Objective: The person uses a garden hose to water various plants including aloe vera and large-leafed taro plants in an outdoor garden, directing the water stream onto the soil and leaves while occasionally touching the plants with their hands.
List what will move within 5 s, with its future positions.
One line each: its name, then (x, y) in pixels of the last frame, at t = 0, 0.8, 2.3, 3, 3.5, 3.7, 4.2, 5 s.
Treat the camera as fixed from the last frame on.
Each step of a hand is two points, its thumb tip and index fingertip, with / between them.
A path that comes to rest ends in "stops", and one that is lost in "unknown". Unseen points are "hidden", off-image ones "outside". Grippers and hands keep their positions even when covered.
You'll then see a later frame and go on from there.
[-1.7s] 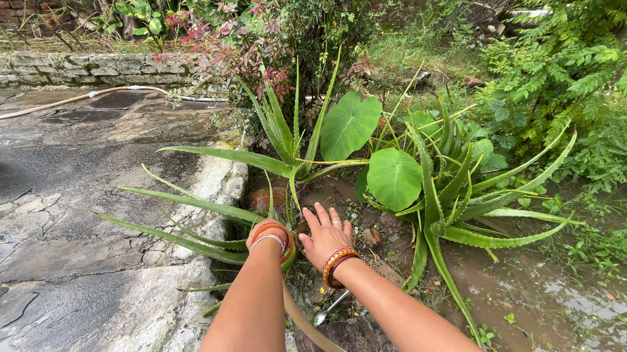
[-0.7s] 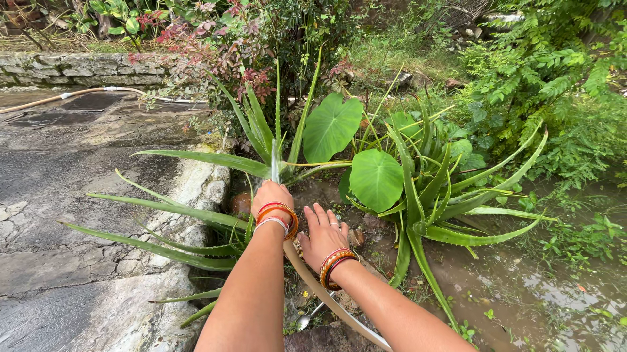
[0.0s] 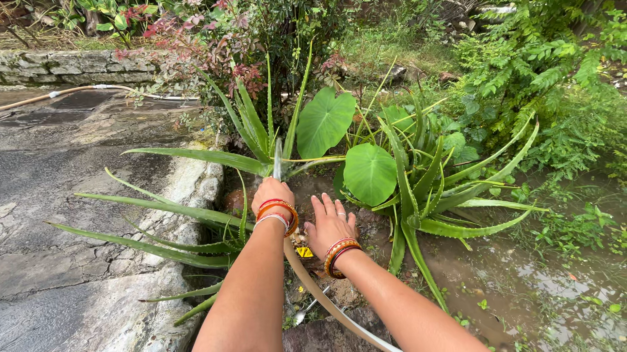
beige garden hose: (308, 282) (324, 271) (365, 268) (359, 264) (360, 265) (358, 265) (358, 265) (351, 262)
left hand: (284, 183)/(275, 191) (334, 164)/(325, 169) (369, 168)/(345, 167) stops
right hand: (308, 226)/(317, 197) (321, 201)/(338, 180) (406, 185)/(415, 173) (401, 185)/(409, 176) (404, 187)/(412, 178) (403, 187)/(411, 178) (404, 188)/(410, 180) (395, 197)/(404, 192)

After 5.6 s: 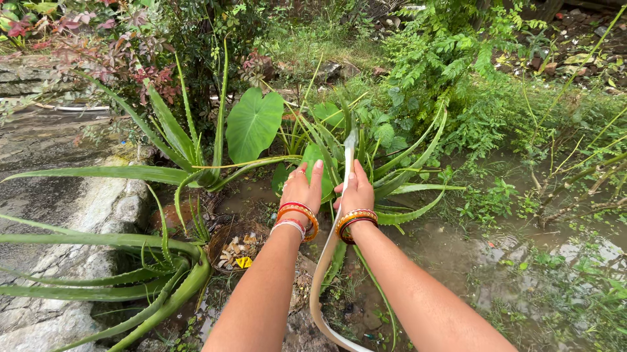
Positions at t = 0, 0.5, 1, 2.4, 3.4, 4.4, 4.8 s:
beige garden hose: (322, 264) (352, 263) (353, 260) (357, 260) (353, 260) (363, 265) (363, 264)
left hand: (318, 162)/(301, 165) (348, 162)/(333, 166) (350, 163)/(334, 168) (347, 154)/(328, 160) (350, 156)/(331, 162) (356, 157)/(335, 162) (357, 156)/(337, 162)
right hand: (354, 174)/(356, 160) (385, 168)/(376, 163) (384, 167)/(368, 175) (388, 175)/(375, 185) (387, 173)/(371, 189) (386, 182)/(390, 201) (387, 183)/(391, 199)

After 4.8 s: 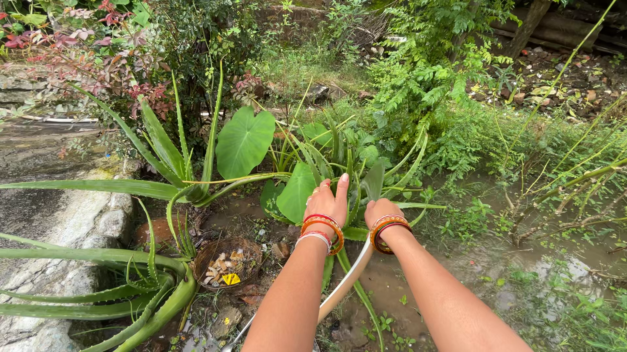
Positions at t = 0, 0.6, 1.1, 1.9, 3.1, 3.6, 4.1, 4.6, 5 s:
beige garden hose: (349, 282) (348, 283) (341, 280) (335, 281) (301, 350) (294, 350) outside outside outside
left hand: (344, 175)/(324, 181) (344, 176)/(325, 181) (342, 176)/(321, 181) (334, 176)/(314, 182) (301, 192)/(298, 206) (273, 186)/(275, 206) (261, 202)/(260, 211) (259, 208)/(257, 217) (255, 216)/(253, 221)
right hand: (372, 201)/(376, 217) (365, 198)/(366, 221) (349, 196)/(350, 221) (349, 196)/(354, 213) (318, 187)/(312, 201) (318, 201)/(321, 203) (304, 214)/(312, 209) (304, 214)/(315, 209) (308, 213)/(319, 209)

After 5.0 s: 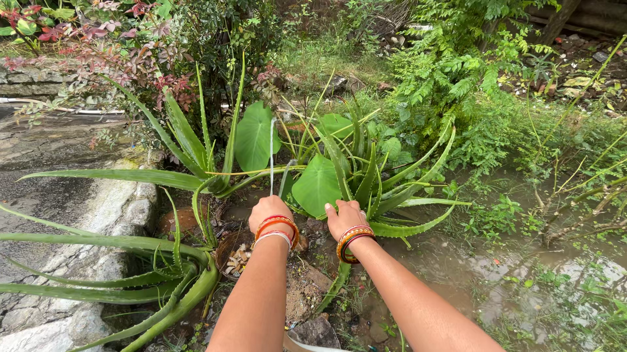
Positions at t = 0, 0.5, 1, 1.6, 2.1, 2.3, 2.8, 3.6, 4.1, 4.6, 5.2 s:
beige garden hose: (298, 345) (298, 345) (300, 334) (354, 242) (382, 245) (387, 250) (388, 253) (404, 247) (406, 254) stops
left hand: (277, 208)/(275, 213) (280, 210)/(278, 215) (299, 190)/(298, 198) (364, 174)/(356, 191) (383, 180)/(381, 204) (390, 180)/(387, 204) (392, 180)/(388, 204) (406, 180)/(393, 194) (404, 181)/(391, 195) (405, 181)/(391, 194) (411, 180)/(395, 193)
right hand: (329, 206)/(340, 202) (330, 206)/(342, 200) (335, 205)/(342, 207) (374, 186)/(360, 193) (415, 182)/(401, 194) (419, 184)/(406, 195) (428, 194)/(414, 201) (450, 207)/(436, 204) (452, 210)/(441, 206) (454, 209)/(444, 206) (462, 208)/(450, 205)

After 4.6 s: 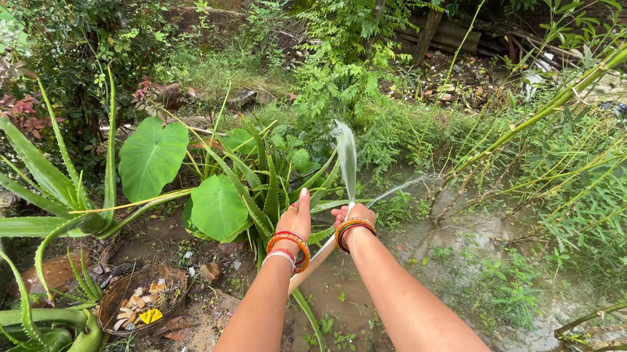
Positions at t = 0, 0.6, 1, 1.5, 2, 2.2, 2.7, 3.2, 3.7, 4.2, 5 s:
left hand: (303, 191)/(296, 204) (308, 189)/(299, 202) (310, 187)/(302, 199) (313, 183)/(303, 192) (313, 183)/(301, 193) (313, 182)/(301, 193) (316, 183)/(303, 193) stops

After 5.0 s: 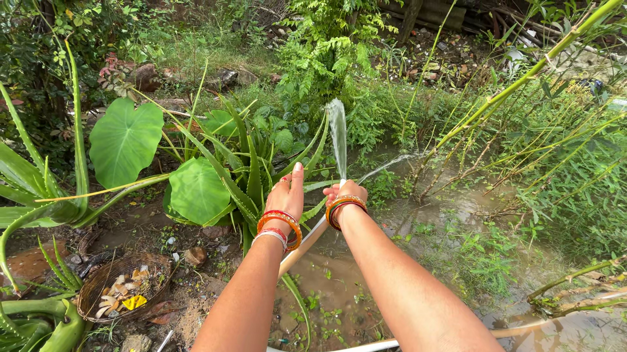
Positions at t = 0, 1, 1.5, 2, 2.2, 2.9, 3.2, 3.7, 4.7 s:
beige garden hose: (307, 243) (312, 245) (310, 250) (304, 251) (300, 253) (270, 267) (243, 290) (243, 210) (176, 207)
left hand: (297, 164)/(288, 177) (300, 164)/(291, 175) (298, 167)/(287, 177) (294, 168)/(282, 178) (290, 169)/(280, 180) (269, 201)/(263, 212) (261, 211)/(260, 222) (243, 201)/(238, 219) (184, 205)/(186, 209)
right hand: (346, 186)/(335, 186) (355, 192)/(343, 190) (347, 193)/(337, 192) (338, 194)/(328, 194) (328, 193)/(318, 196) (295, 189)/(282, 198) (277, 191)/(262, 201) (257, 199)/(253, 213) (242, 203)/(240, 220)

